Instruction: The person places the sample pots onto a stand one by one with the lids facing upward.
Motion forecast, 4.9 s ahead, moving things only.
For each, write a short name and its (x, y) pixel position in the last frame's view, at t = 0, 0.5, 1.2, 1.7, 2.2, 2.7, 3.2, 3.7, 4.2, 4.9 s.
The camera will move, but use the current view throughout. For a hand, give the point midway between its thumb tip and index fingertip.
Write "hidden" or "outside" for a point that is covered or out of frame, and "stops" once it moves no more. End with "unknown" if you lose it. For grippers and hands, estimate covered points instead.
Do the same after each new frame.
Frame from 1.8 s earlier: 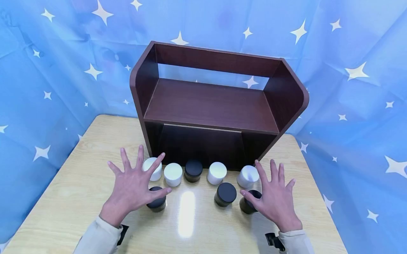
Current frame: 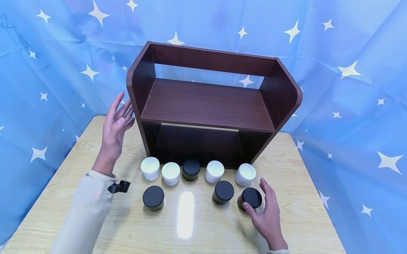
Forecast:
black sample pot: (250, 200) (250, 200) (250, 200) (250, 199) (250, 200) (249, 199) (250, 197) (252, 191) (250, 186) (254, 177)
left hand: (128, 104) (127, 82) (137, 61) (141, 59) stops
right hand: (258, 191) (256, 193) (254, 195) (254, 195) (257, 196) (255, 196) (255, 193) (256, 187) (255, 183) (260, 173)

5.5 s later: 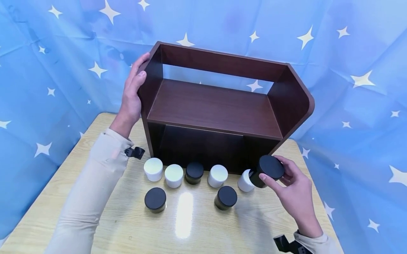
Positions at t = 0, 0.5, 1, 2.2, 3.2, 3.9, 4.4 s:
black sample pot: (266, 171) (269, 155) (268, 137) (259, 102) (258, 88) stops
right hand: (273, 166) (274, 150) (275, 130) (267, 92) (267, 77) stops

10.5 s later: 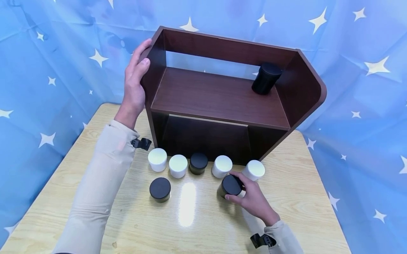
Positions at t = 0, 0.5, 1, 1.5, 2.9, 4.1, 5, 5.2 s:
black sample pot: (230, 187) (232, 185) (235, 182) (239, 178) (255, 158) (269, 135) (271, 112) (272, 107)
right hand: (232, 185) (233, 183) (235, 180) (240, 176) (257, 154) (271, 128) (277, 103) (279, 96)

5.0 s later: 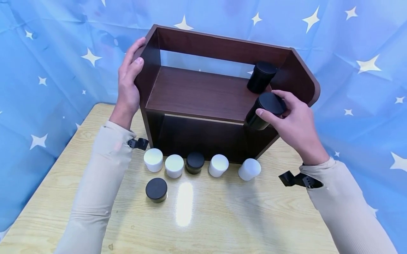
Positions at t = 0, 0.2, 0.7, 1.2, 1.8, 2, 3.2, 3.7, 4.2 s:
black sample pot: (266, 111) (267, 105) (265, 96) stops
right hand: (272, 101) (274, 94) (274, 84) (274, 82) (274, 82) (274, 81) (285, 74) (272, 119) (257, 148)

